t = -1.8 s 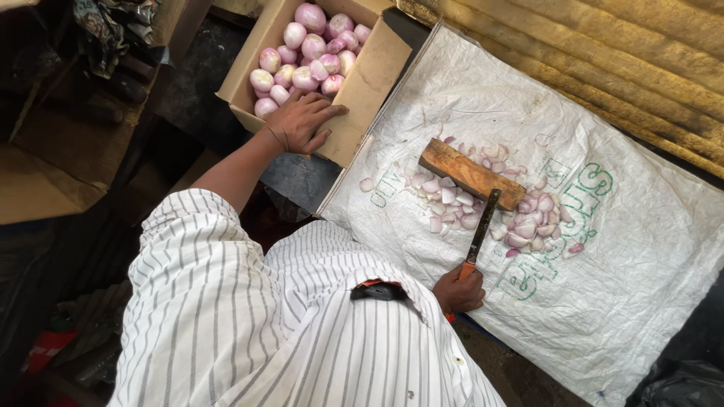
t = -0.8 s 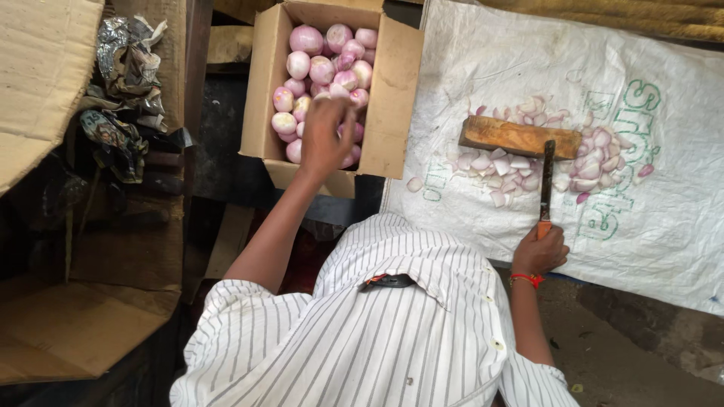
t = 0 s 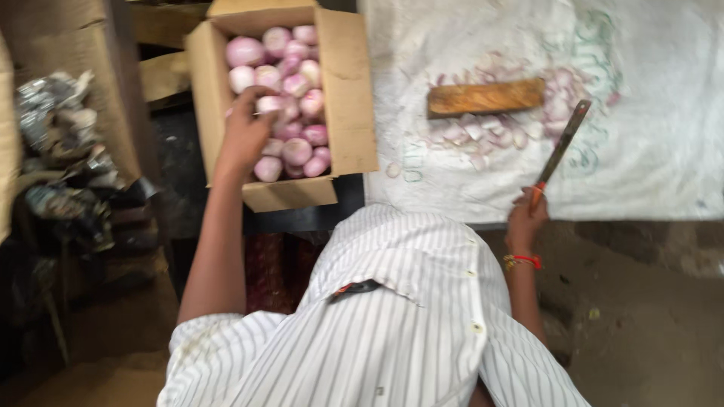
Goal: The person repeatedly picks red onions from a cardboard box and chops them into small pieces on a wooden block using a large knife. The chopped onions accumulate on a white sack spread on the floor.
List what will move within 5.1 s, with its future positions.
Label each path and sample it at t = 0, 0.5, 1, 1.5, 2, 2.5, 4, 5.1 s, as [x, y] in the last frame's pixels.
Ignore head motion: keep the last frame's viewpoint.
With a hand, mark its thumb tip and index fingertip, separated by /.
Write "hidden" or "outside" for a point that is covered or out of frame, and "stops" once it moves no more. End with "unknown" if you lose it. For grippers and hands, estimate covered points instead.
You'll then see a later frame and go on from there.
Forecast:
knife with orange handle: [558, 155] [565, 158] [545, 147] [527, 129] [520, 140] [518, 123] [536, 138] [522, 146]
peeled pink onion: [269, 107] [480, 112] [519, 109] [520, 109] [519, 109] [518, 111] stops
left hand: [277, 110]/[272, 90] [485, 126]/[467, 106] [515, 129]/[534, 98] [509, 120]/[527, 97] [510, 119]/[516, 101] [511, 116]/[515, 103] [514, 128]/[525, 96] [510, 105]/[516, 103]
right hand: [528, 192]/[522, 192] [532, 195]/[522, 198] [518, 188]/[521, 190] [506, 175]/[514, 176] [510, 175]/[518, 181] [509, 161]/[516, 168] [518, 179]/[521, 187] [512, 180]/[514, 192]

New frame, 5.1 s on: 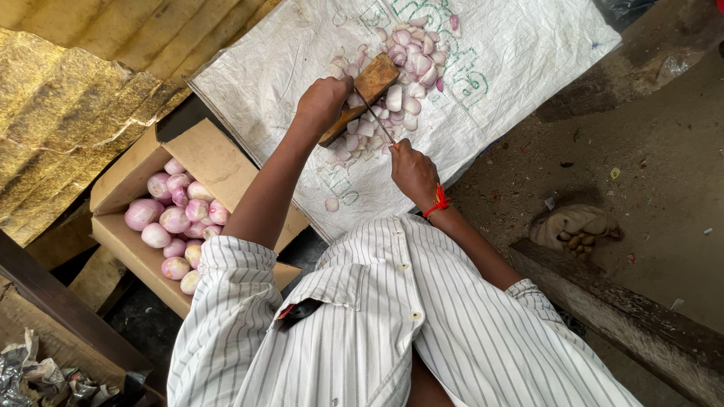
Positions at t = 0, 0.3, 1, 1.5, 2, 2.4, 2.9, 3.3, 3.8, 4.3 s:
right hand: [390, 148]/[401, 155] [390, 147]/[402, 152] [391, 148]/[404, 152] [388, 143]/[401, 148] [384, 141]/[398, 143] stops

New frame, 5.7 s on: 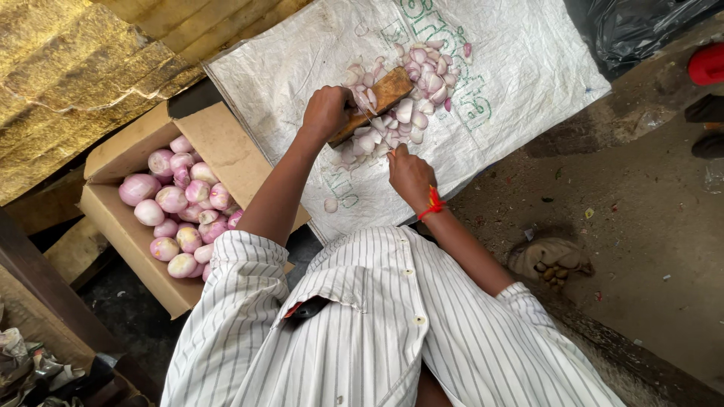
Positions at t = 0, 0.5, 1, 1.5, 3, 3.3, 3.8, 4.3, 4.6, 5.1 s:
knife with orange handle: [376, 124] [375, 125] [375, 128] [375, 126] [403, 110] [421, 95] [451, 164] [459, 182] [456, 167] [433, 158]
left hand: [346, 109]/[350, 106] [348, 112]/[346, 110] [347, 108]/[344, 106] [326, 104]/[326, 104] [339, 184]/[341, 180] [339, 175]/[339, 171] [395, 142]/[405, 118] [385, 143]/[391, 127] [371, 138]/[358, 126] [345, 119]/[347, 101]
right hand: [387, 155]/[400, 159] [386, 156]/[399, 158] [385, 158]/[398, 161] [380, 166]/[388, 166] [406, 131]/[412, 139] [423, 138]/[427, 144] [447, 202]/[444, 205] [447, 220]/[444, 223] [454, 210]/[449, 211] [430, 197]/[430, 204]

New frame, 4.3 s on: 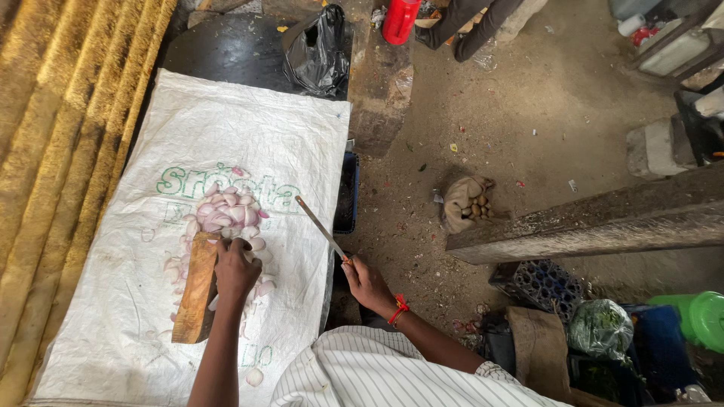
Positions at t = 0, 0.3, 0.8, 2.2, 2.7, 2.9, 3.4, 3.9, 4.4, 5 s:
knife with orange handle: [325, 233] [309, 229] [288, 240] [240, 257] [238, 258] [237, 258] [237, 256] [234, 259] [237, 261] [228, 260]
left hand: [253, 261]/[245, 248] [233, 276]/[217, 277] [203, 283]/[190, 272] [199, 276]/[197, 268] [200, 274]/[200, 269] [202, 272]/[201, 270] stops
right hand: [344, 265]/[347, 268] [337, 257]/[339, 258] [314, 267]/[322, 269] [266, 269]/[279, 261] [264, 267]/[276, 258] [265, 267]/[278, 258] [263, 266]/[276, 256] [261, 266]/[274, 258] [264, 268]/[275, 259] [254, 266]/[267, 257]

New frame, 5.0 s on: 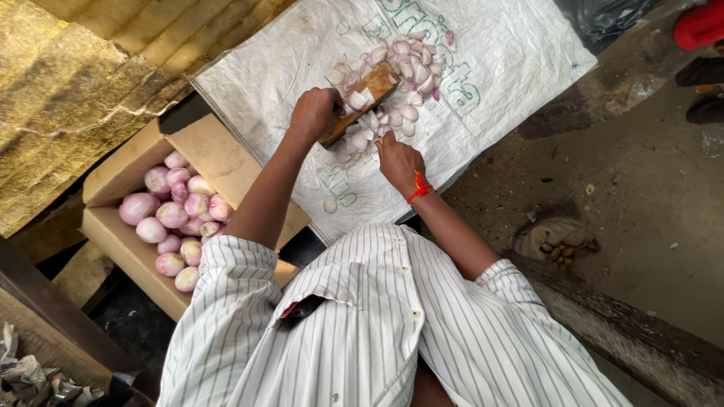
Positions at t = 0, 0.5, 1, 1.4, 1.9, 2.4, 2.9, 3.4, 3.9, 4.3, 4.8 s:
knife with orange handle: [362, 120] [361, 123] [365, 131] [363, 130] [364, 129] [363, 131] [362, 130] [362, 135] [349, 118] [355, 127] [363, 134]
left hand: [337, 114]/[337, 110] [336, 115]/[338, 109] [335, 116]/[339, 110] [335, 115]/[338, 109] [335, 116]/[338, 111] [336, 117]/[337, 112] [336, 117]/[336, 113] [334, 119]/[335, 113] [336, 116]/[336, 111] [339, 113]/[332, 112] [326, 158]/[321, 122]
right hand: [375, 144]/[388, 147] [378, 149]/[391, 152] [380, 154]/[394, 158] [380, 154]/[394, 157] [380, 154]/[394, 157] [377, 153]/[391, 156] [376, 154]/[390, 155] [380, 167]/[392, 171] [368, 154]/[380, 157] [370, 154]/[381, 155] [374, 163]/[385, 164]

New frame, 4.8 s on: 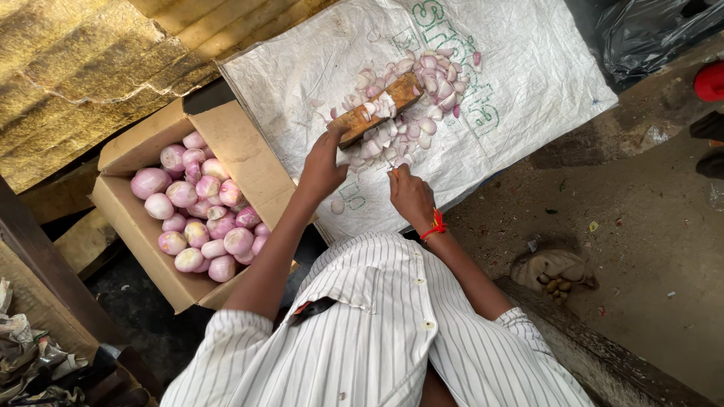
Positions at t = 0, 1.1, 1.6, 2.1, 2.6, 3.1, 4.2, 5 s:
knife with orange handle: [381, 145] [374, 144] [394, 140] [413, 148] [408, 145] [398, 142] [380, 135] [392, 120]
peeled pale onion: [159, 206] [159, 206] [157, 211] [178, 184] [362, 128] [371, 122] stops
left hand: [344, 164]/[345, 128] [266, 200]/[249, 184] [167, 231]/[131, 210] [189, 181]/[180, 166] [365, 142]/[377, 114] [372, 130]/[373, 106] [367, 130]/[367, 117] [379, 126]/[366, 110]
right hand: [389, 174]/[399, 176] [388, 183]/[393, 192] [400, 185]/[405, 193] [417, 189]/[421, 195] [415, 188]/[421, 196] [404, 182]/[413, 189] [389, 169]/[400, 175] [404, 161]/[411, 168]

